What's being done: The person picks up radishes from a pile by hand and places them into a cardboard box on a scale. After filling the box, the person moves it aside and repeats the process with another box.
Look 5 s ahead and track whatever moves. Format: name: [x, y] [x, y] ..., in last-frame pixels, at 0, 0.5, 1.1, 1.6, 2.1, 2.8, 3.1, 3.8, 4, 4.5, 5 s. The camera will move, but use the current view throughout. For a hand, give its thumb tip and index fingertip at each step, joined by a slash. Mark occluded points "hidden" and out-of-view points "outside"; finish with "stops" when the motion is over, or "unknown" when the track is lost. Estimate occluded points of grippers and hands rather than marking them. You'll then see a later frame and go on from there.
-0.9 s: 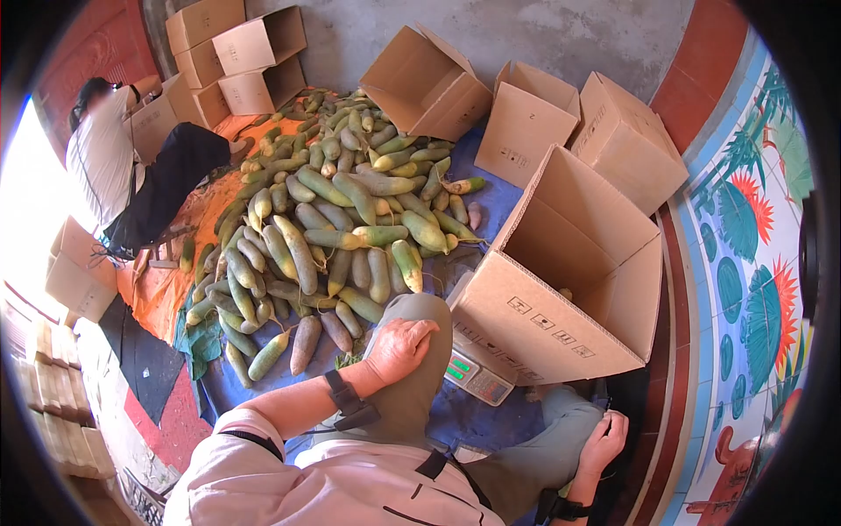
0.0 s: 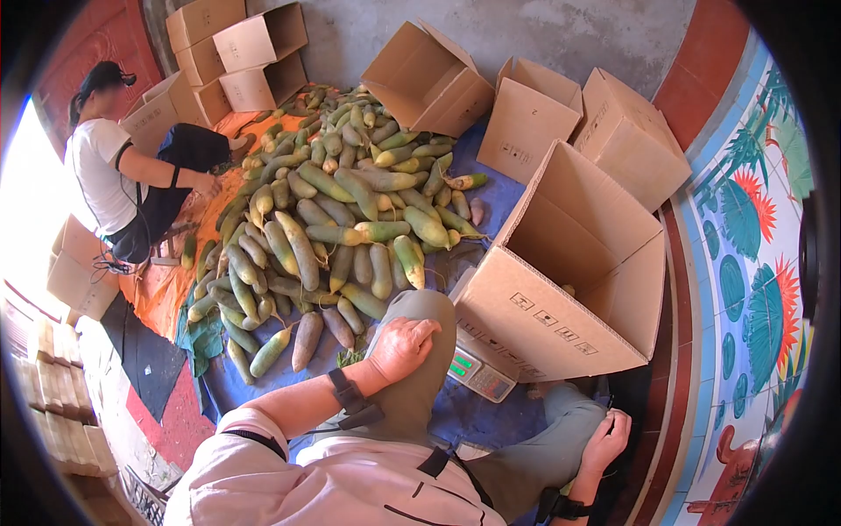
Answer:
green radish with a pale tip and long root: [271, 352] [271, 352] [271, 352] [271, 352] [271, 352] [271, 352] [271, 352] [267, 347] [272, 343] [284, 351] [293, 358]
left hand: [428, 336]/[435, 330] [428, 336]/[434, 330] [430, 336]/[437, 332] [430, 336]/[436, 331] [430, 336]/[435, 331] [400, 315]/[404, 308] [322, 336]/[318, 325] [287, 350]/[280, 334] [288, 349]/[273, 331] [291, 354]/[281, 344] [305, 372]/[297, 354]

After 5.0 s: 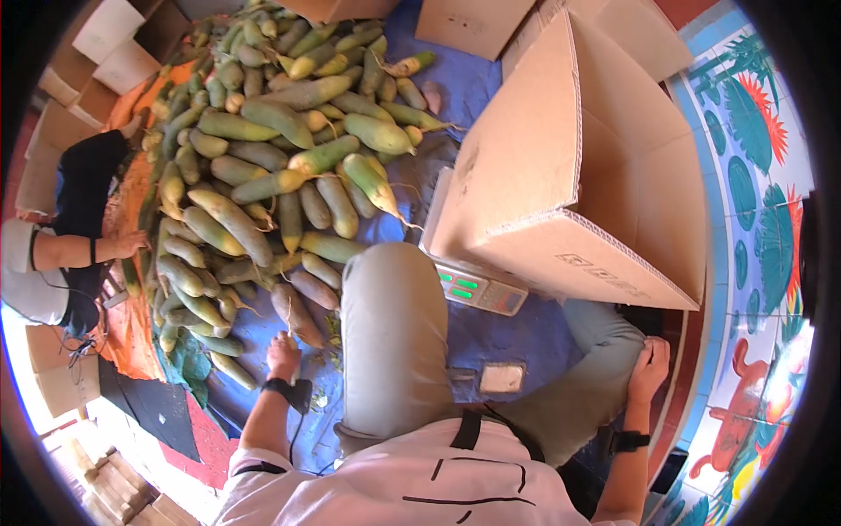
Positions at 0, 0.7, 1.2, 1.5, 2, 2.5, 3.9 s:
green radish with a pale tip and long root: [282, 350] [505, 394] hidden [758, 379] hidden hidden hidden
left hand: [300, 352]/[283, 337] [273, 236]/[190, 173] [649, 228]/[670, 192] [633, 219]/[631, 200] [656, 232]/[653, 222] [510, 311]/[545, 284] [486, 329]/[499, 300]

